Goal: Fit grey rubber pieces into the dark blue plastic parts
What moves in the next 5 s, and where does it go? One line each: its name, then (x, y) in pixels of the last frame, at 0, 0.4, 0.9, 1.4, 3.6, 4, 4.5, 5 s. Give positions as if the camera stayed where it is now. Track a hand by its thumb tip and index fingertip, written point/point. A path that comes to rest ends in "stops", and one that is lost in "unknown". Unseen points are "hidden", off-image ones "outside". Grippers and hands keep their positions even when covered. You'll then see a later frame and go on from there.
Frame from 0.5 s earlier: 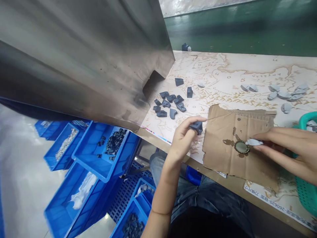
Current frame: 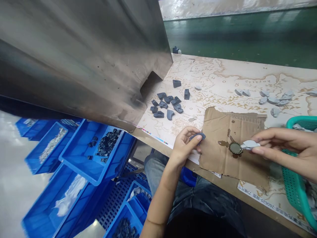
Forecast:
dark blue plastic part: (198, 136) (194, 141) (196, 142) (201, 147) (191, 144) (193, 144) (195, 145) (194, 148)
grey rubber piece: (251, 144) (253, 142) (249, 134) (264, 118) hidden (296, 177) (244, 151) (238, 152)
left hand: (205, 136)/(198, 133) (200, 140)/(195, 136) (204, 141)/(199, 138) (210, 148)/(208, 144) (197, 142)/(196, 139) (201, 143)/(197, 139) (201, 143)/(199, 140) (198, 156)/(198, 140)
right hand: (252, 148)/(248, 145) (252, 143)/(249, 146) (254, 137)/(253, 137) (267, 119)/(264, 122) unknown

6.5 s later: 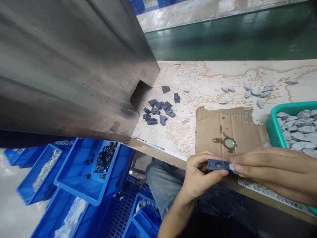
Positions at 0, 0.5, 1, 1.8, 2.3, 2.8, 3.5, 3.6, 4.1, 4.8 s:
dark blue plastic part: (218, 165) (262, 88) (290, 40) (207, 47) stops
grey rubber piece: hidden hidden (291, 47) (207, 52) stops
dark blue plastic part: (163, 120) (164, 119) (171, 120) (198, 131) (190, 131) (185, 127) (186, 127) (187, 128) (187, 133) (208, 150)
grey rubber piece: hidden hidden hidden (314, 116) (246, 122) (231, 142) (231, 139) (232, 140) (230, 142) (237, 146)
left hand: (234, 169)/(227, 167) (174, 116)/(168, 109) (170, 120)/(169, 111) (198, 134)/(194, 126) (184, 127)/(186, 125) (178, 124)/(185, 121) (181, 127)/(183, 121) (182, 129)/(183, 121) (184, 131)/(186, 123) (215, 155)/(201, 142)

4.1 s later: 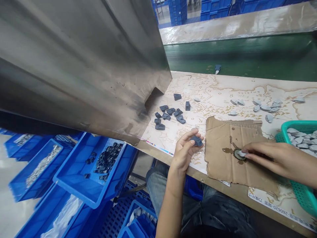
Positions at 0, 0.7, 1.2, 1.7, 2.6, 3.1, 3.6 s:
dark blue plastic part: (197, 141) (218, 160) (226, 169) (231, 173) (226, 167) (228, 173) (231, 179)
grey rubber piece: (242, 153) (250, 158) (250, 166) (254, 171) (261, 172) (258, 176) (258, 179)
left hand: (197, 139)/(197, 132) (230, 165)/(217, 151) (242, 173)/(227, 161) (251, 179)/(236, 170) (244, 171)/(229, 156) (256, 182)/(232, 161) (257, 183)/(244, 172)
right hand: (247, 153)/(240, 156) (258, 157)/(252, 158) (262, 167)/(255, 168) (264, 169)/(255, 171) (267, 174)/(265, 172) (267, 179)/(258, 173) (268, 181)/(262, 182)

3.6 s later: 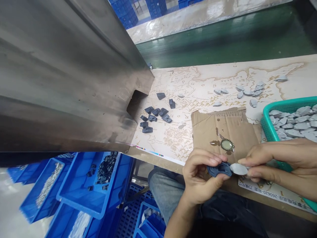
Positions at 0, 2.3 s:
dark blue plastic part: (219, 170) (238, 50)
grey rubber piece: (239, 169) (247, 49)
dark blue plastic part: (167, 118) (169, 126)
left hand: (232, 175)/(219, 165) (170, 128)/(171, 123)
right hand: (245, 171)/(242, 171) (299, 110)/(301, 107)

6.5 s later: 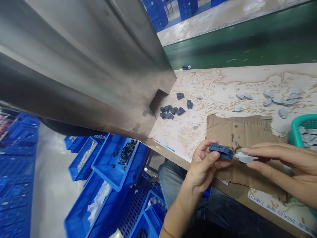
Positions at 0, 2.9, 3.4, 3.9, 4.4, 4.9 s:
dark blue plastic part: (221, 151) (182, 57) stops
grey rubber piece: (246, 157) (195, 57) stops
dark blue plastic part: (170, 116) (173, 119) (181, 120) (186, 129) (195, 133) (200, 134)
left hand: (222, 151)/(216, 143) (169, 116)/(167, 112) (177, 124)/(176, 116) (192, 128)/(191, 124) (200, 132)/(200, 128) (203, 134)/(203, 129)

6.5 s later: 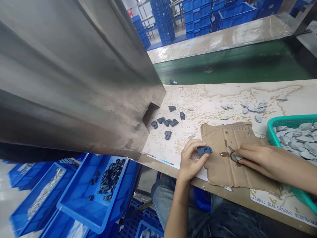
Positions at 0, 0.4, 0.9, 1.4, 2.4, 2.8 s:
dark blue plastic part: (205, 151) (211, 156) (212, 157) (214, 160) (233, 73) (233, 73)
grey rubber piece: (237, 157) (232, 154) (226, 155) (225, 158) (238, 76) (238, 76)
left hand: (209, 152)/(206, 146) (214, 158)/(213, 151) (217, 160)/(213, 153) (220, 163)/(217, 156) (174, 130)/(173, 128) (172, 134)/(171, 128)
right hand: (236, 156)/(235, 161) (234, 155)/(226, 153) (228, 157)/(224, 157) (227, 160)/(221, 160) unknown

